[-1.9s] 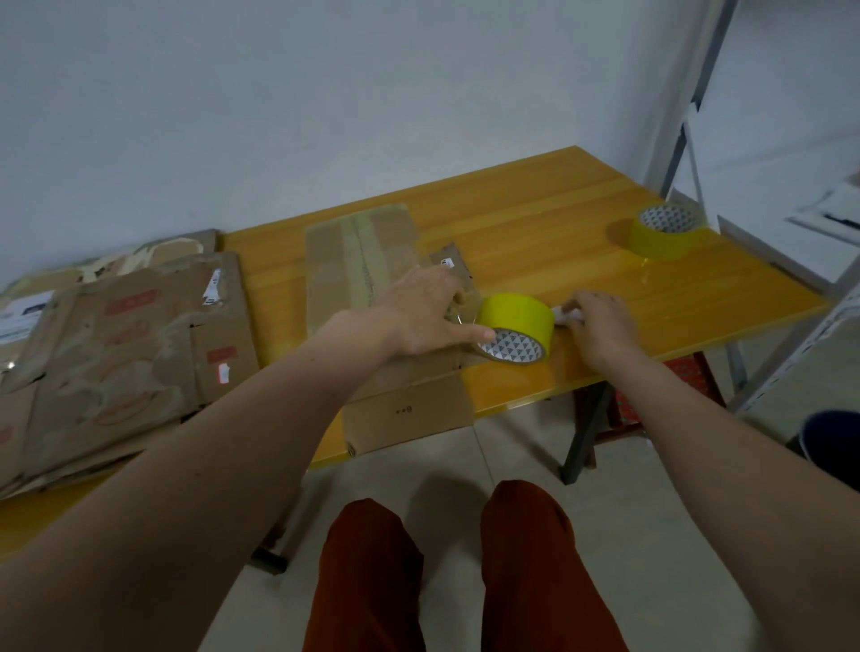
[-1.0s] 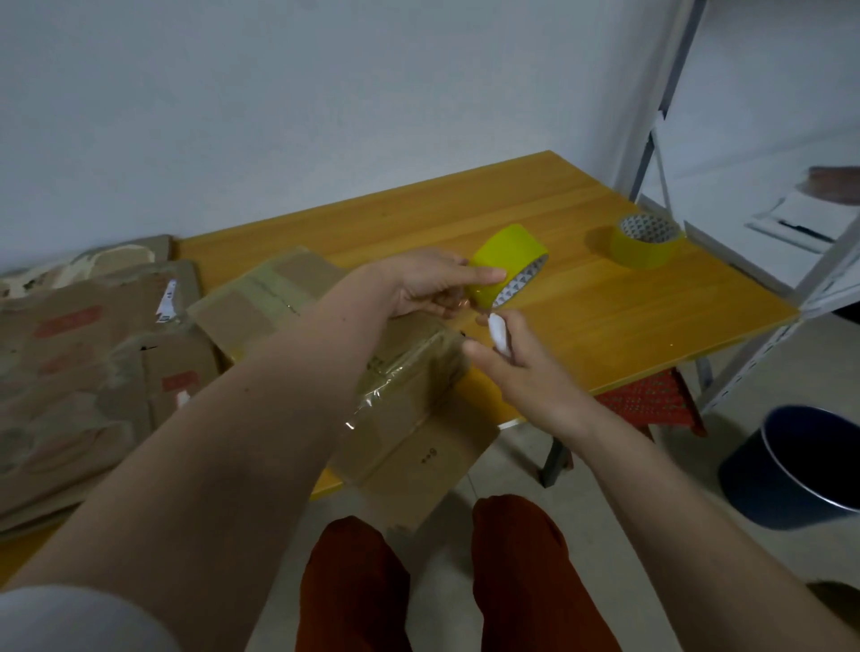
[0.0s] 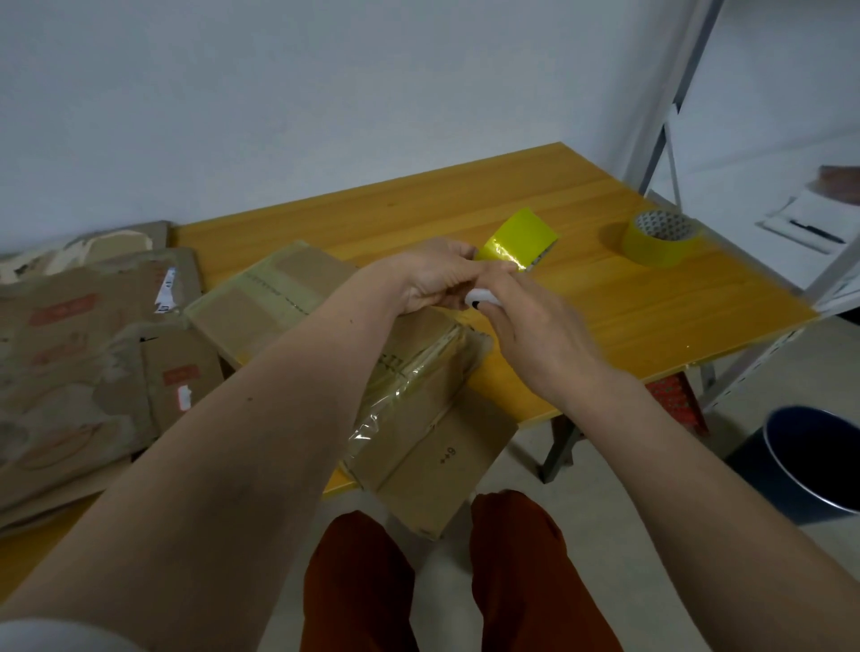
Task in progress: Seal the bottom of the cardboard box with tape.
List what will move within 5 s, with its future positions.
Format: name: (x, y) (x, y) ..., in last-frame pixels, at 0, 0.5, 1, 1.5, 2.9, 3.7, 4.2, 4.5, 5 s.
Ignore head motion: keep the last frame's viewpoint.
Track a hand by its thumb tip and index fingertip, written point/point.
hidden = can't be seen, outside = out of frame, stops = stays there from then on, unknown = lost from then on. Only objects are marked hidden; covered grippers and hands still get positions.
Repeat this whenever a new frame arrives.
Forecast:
small plain cardboard box: (360, 360) (360, 360) (346, 377) (339, 371) (328, 372) (330, 373) (330, 356) (331, 338) (331, 338)
yellow tape roll: (519, 243) (455, 176) (312, 266) (324, 267) (300, 269) (295, 272) (317, 257) (329, 213) (572, 290)
small white box cutter: (481, 298) (542, 338) (632, 312) stops
left hand: (508, 274)/(499, 273) (479, 221)/(449, 220) (363, 299)/(343, 302) (369, 313)/(350, 305) (347, 296)/(333, 292) (343, 296)/(332, 290) (362, 294)/(343, 292) (392, 255)/(343, 275) (589, 336)/(566, 330)
right hand: (482, 300)/(472, 284) (546, 332)/(555, 333) (401, 322)/(399, 309) (471, 296)/(422, 330) (372, 389)/(376, 357) (328, 439)/(342, 370) (314, 421)/(347, 346) (487, 351)/(491, 332) (635, 309)/(617, 289)

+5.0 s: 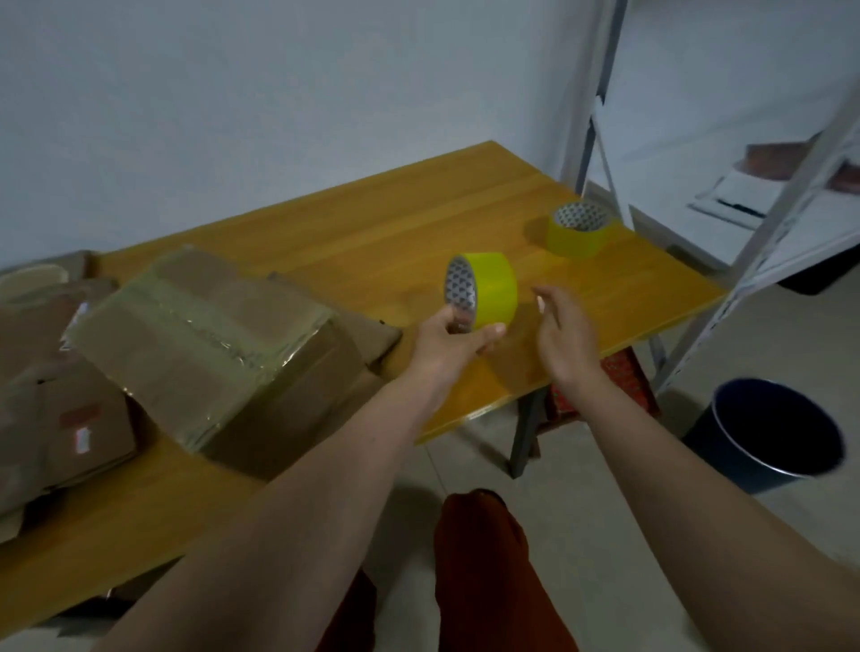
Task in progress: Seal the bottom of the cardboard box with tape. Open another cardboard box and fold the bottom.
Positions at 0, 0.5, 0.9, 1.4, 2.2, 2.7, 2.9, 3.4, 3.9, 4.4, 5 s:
small plain cardboard box: (228, 360) (228, 360) (228, 360) (221, 371) (177, 366) (166, 357) (208, 351) (241, 336) (296, 243) (403, 174) (440, 146)
yellow tape roll: (481, 290) (473, 310) stops
left hand: (502, 335)/(478, 331) (488, 363)/(465, 323) (424, 387)/(418, 325) (274, 383)/(242, 345) (156, 497)/(119, 416) outside (28, 384)/(8, 358) (79, 362)/(94, 348) (246, 242)/(264, 249) (373, 164)/(385, 174) (405, 165)/(408, 122)
right hand: (547, 304)/(531, 285) (463, 333)/(480, 317) (453, 306)/(494, 256) (306, 308)/(313, 307) (226, 305)/(256, 324) (258, 342)/(266, 343) (311, 362)/(313, 352) (293, 437)/(309, 401) (323, 305)/(343, 259) (465, 159)/(456, 156) (499, 151)/(477, 107)

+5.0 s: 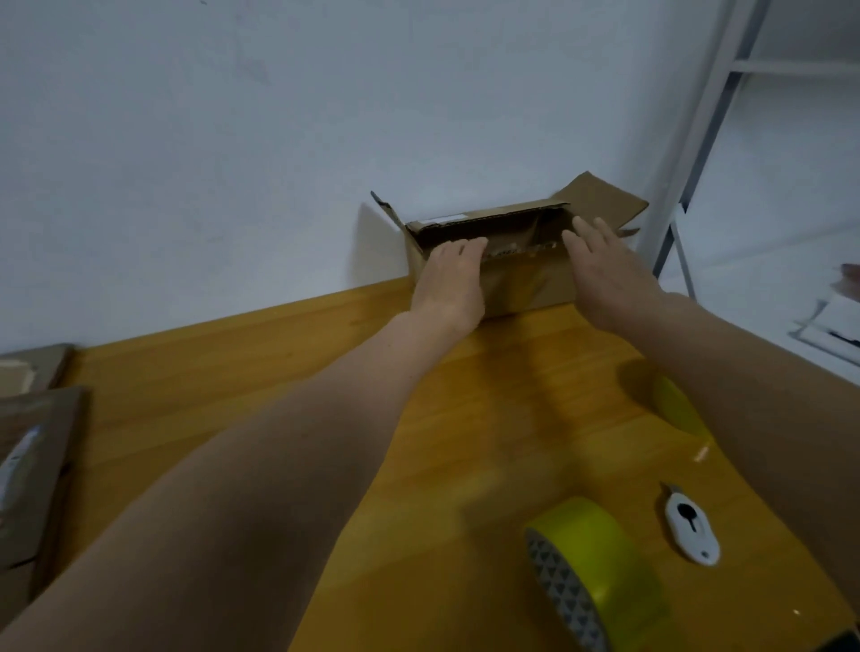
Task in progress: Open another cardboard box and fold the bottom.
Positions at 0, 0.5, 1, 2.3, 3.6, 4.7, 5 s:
small plain cardboard box: (508, 258) (511, 303) stops
cardboard box with red print: (30, 491) (30, 491) outside hidden outside outside outside
left hand: (469, 286)/(478, 234) (159, 581)/(153, 517) outside unknown
right hand: (596, 280)/(568, 223) (333, 471)/(303, 434) outside unknown

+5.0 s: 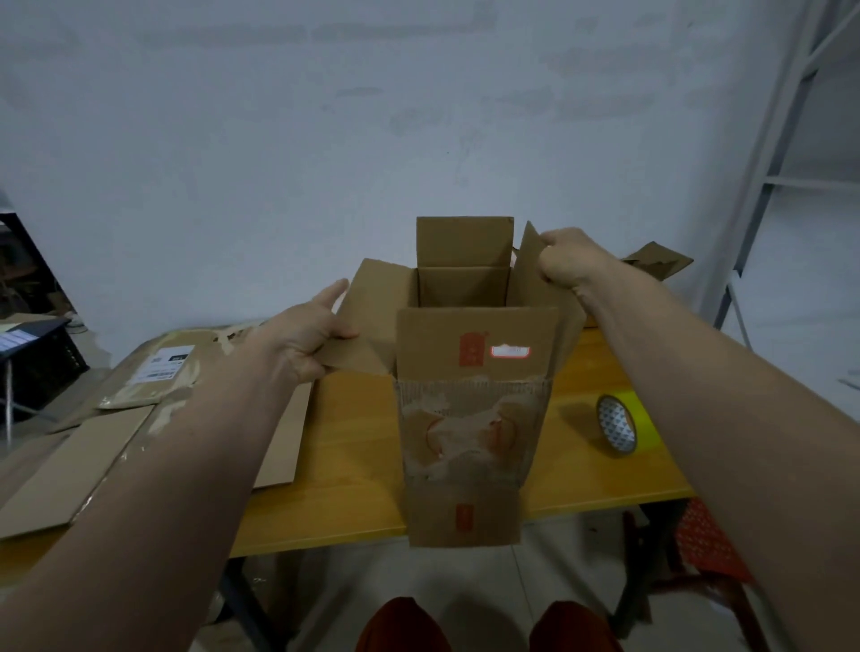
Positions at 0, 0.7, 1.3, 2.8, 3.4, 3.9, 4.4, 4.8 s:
left hand: (358, 334)/(356, 288) (403, 364)/(424, 335) (420, 342)/(425, 320) (449, 366)/(411, 324) (453, 353)/(420, 364) (443, 360)/(421, 365) (458, 392)/(420, 322) (462, 385)/(426, 334)
right hand: (549, 272)/(523, 266) (539, 305)/(539, 247) (537, 297)/(530, 260) (484, 366)/(501, 319) (492, 318)/(494, 318) (470, 296)/(491, 262) (455, 279)/(466, 297) (454, 309)/(460, 312)

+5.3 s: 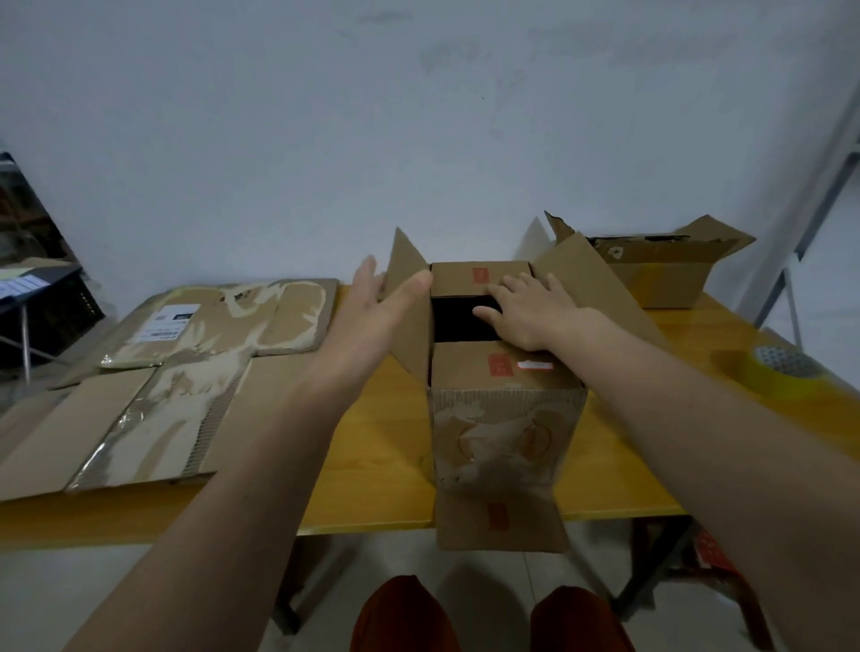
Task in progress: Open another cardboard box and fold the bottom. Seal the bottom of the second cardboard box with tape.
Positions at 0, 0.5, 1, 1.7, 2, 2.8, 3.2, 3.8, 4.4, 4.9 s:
yellow tape roll: (661, 427) (661, 427) (661, 427) (661, 427) (661, 427) (661, 427) (661, 427) (686, 427) (654, 273) (543, 265)
cardboard box with red print: (500, 397) (501, 394) (503, 391) (495, 391) (467, 392) (482, 378) (474, 374) (472, 374) (481, 382) (481, 382)
left hand: (438, 280)/(378, 247) (517, 378)/(470, 317) (519, 377)/(472, 316) (521, 397)/(470, 323) (486, 434)/(489, 346) (527, 372)/(475, 310) (589, 380)/(538, 316) (608, 390)/(547, 321) (579, 346)/(543, 276) (494, 289)/(498, 296)
right hand: (478, 305)/(491, 287) (503, 306)/(496, 279) (549, 272)/(539, 282) (475, 354)/(508, 321) (497, 369)/(485, 331) (526, 324)/(507, 317) (625, 319)/(651, 303) (674, 431)/(703, 435) (659, 282)/(693, 288) (582, 245)/(544, 248)

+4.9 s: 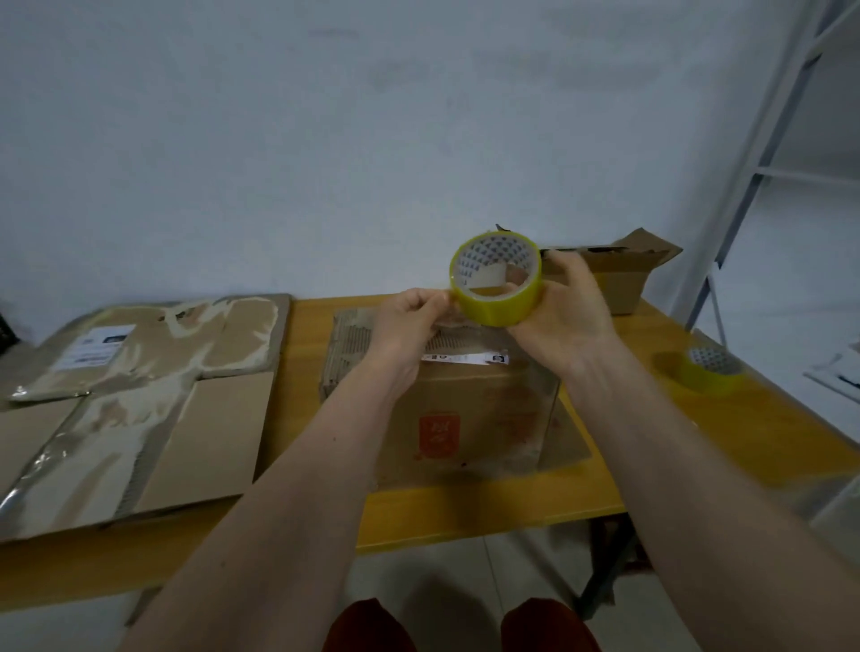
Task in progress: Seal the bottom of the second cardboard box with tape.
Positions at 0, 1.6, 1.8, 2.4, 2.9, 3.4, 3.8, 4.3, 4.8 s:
yellow tape roll: (496, 278) (392, 306) (391, 307) (394, 310) (441, 311) (445, 306) (484, 306) (483, 302) (526, 300)
right hand: (532, 259)/(496, 262) (437, 279)/(431, 293) (438, 279)/(434, 294) (433, 293)/(429, 296) (494, 289)/(468, 276) (485, 294)/(472, 288) (529, 282)/(511, 273) (517, 295)/(508, 289) (564, 277)/(549, 260)

